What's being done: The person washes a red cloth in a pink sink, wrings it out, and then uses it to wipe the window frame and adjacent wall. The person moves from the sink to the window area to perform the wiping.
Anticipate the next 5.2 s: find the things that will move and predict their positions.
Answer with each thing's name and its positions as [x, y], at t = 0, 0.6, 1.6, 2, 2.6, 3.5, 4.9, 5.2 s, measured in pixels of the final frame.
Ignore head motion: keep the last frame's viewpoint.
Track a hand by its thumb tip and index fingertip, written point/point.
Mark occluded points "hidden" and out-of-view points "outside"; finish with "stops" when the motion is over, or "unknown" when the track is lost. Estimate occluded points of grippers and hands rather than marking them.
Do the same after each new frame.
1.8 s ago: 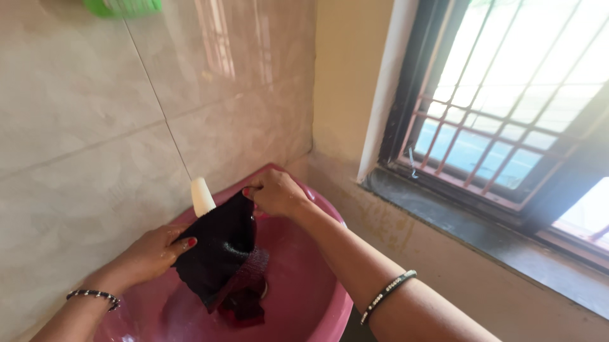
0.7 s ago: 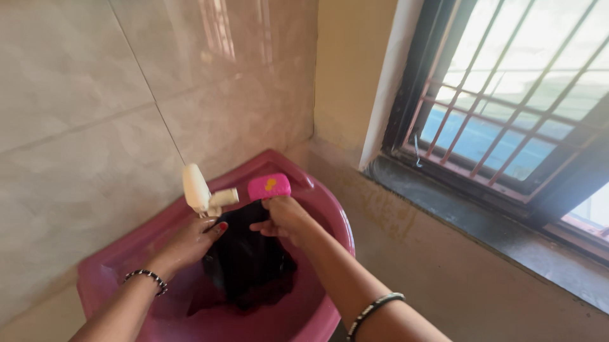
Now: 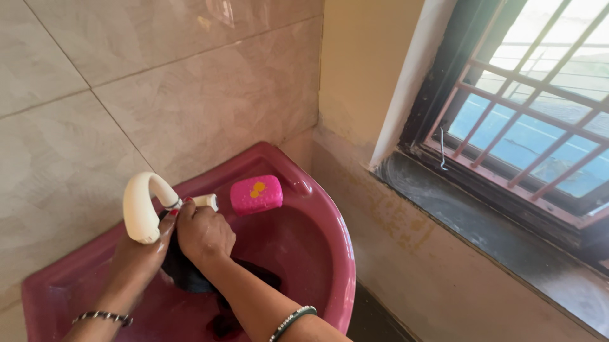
dark red cloth: [195, 273] [214, 274] [207, 257] [204, 257] [177, 272] [193, 275] [93, 247] [165, 300]
left hand: [174, 217]/[168, 228] [161, 228]/[164, 231] [178, 250]/[170, 247] [171, 233]/[173, 223] [147, 234]/[138, 212] [184, 227]/[181, 229] [45, 204]/[86, 211] [147, 308]/[127, 284]
right hand: [189, 201]/[195, 222] [161, 213]/[173, 226] [177, 189]/[175, 214] [190, 198]/[196, 208] [157, 236]/[155, 234] [182, 220]/[179, 220] [146, 237]/[151, 221] [166, 255]/[163, 243]

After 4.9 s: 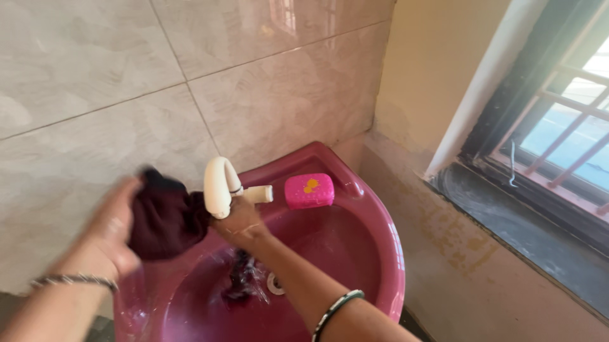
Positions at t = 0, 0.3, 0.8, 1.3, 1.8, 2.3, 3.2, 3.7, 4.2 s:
dark red cloth: [169, 219] [221, 275] [254, 262] [249, 264] [209, 235] [229, 258] [251, 222] [253, 242] [272, 229]
left hand: [141, 176]/[168, 187] [205, 280]/[189, 258] [245, 229]/[245, 216] [245, 231]/[251, 209] [188, 209]/[183, 181] [220, 279]/[215, 222] [236, 215]/[240, 210] [243, 206]/[261, 209] [293, 228]/[277, 221]
right hand: [210, 217]/[214, 203] [225, 234]/[223, 224] [248, 221]/[246, 196] [233, 265]/[229, 241] [204, 281]/[208, 258] [235, 266]/[238, 242] [232, 236]/[237, 246] [242, 249]/[246, 261] [264, 274]/[275, 263]

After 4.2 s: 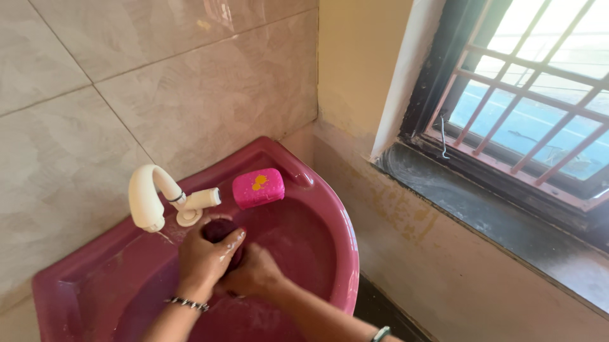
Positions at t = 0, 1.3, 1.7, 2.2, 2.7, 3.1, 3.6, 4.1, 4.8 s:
dark red cloth: [222, 236] [199, 255] [208, 227] [191, 234] [194, 220] [176, 172] [181, 149] [206, 145] [159, 118]
left hand: [243, 232]/[226, 227] [202, 282]/[194, 281] [206, 257]/[198, 207] [167, 224]/[180, 211] [202, 248]/[206, 216] [179, 200]/[163, 197] [153, 180]/[138, 166] [198, 173]/[179, 173] [167, 135]/[150, 97]
right hand: [217, 285]/[230, 271] [217, 267]/[199, 224] [224, 250]/[218, 213] [205, 271]/[219, 250] [204, 216]/[188, 173] [193, 193]/[172, 123] [209, 210]/[211, 192] [209, 207]/[200, 193] [224, 149]/[217, 107]

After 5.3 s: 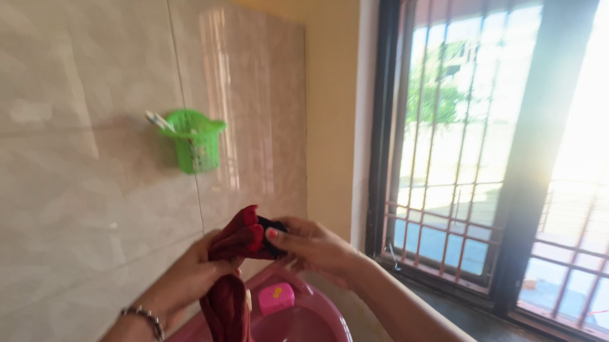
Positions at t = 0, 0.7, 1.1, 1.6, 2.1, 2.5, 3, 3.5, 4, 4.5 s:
dark red cloth: [233, 261] outside hidden hidden hidden hidden hidden hidden hidden hidden
left hand: [241, 255]/[244, 237] outside outside unknown
right hand: [269, 240]/[261, 236] outside unknown

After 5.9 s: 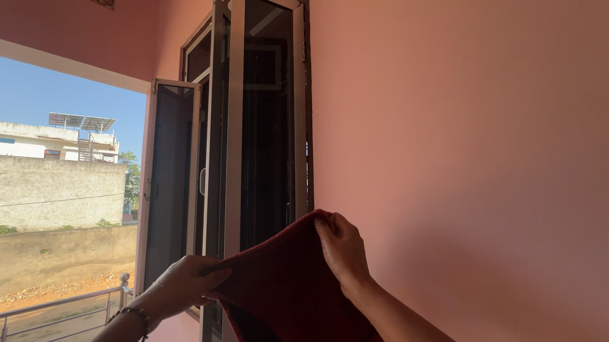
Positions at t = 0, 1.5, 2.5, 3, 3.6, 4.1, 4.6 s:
dark red cloth: [285, 290] [252, 219] [266, 211] [269, 180] [270, 197] [285, 220] [284, 217]
narrow white-framed tinted window sash: [266, 161] [269, 173] [274, 164] [278, 167] [277, 169] [271, 172] [265, 177]
left hand: [229, 266]/[231, 275] [240, 210]/[242, 219] [248, 205]/[257, 206] [250, 205]/[260, 207] [255, 205]/[263, 208] [245, 211]/[248, 202] [260, 218]/[267, 210]
right hand: [318, 217]/[318, 235] [240, 214]/[242, 196] [250, 210]/[245, 192] [252, 168]/[247, 152] [254, 187]/[251, 168] [274, 230]/[268, 218] [272, 207]/[275, 189]

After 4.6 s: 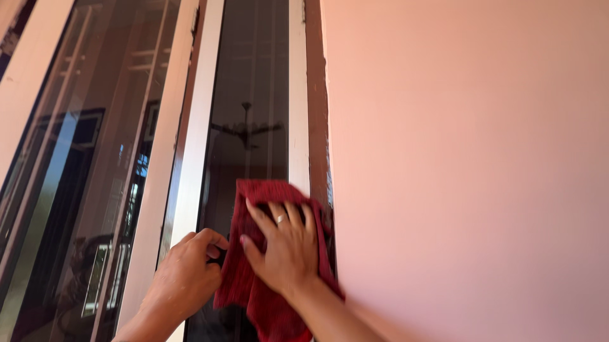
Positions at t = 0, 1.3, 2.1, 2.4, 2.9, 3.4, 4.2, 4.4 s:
dark red cloth: [271, 258] [249, 124] [204, 224] [224, 142] [205, 214] [212, 242] [225, 146] [215, 210]
narrow white-framed tinted window sash: [243, 176] [246, 159] [214, 171] stops
left hand: [208, 265]/[219, 247] [217, 125]/[213, 95] [173, 200]/[182, 188] [172, 157]/[179, 140] [163, 147]/[164, 137] [198, 191]/[199, 166] [208, 111]/[194, 82] [202, 170]/[197, 139]
right hand: [244, 239]/[253, 202] [221, 99]/[225, 74] [180, 207]/[184, 172] [191, 120]/[201, 90] [176, 195]/[188, 163] [194, 218]/[204, 204] [206, 107]/[209, 99] [213, 163]/[217, 154]

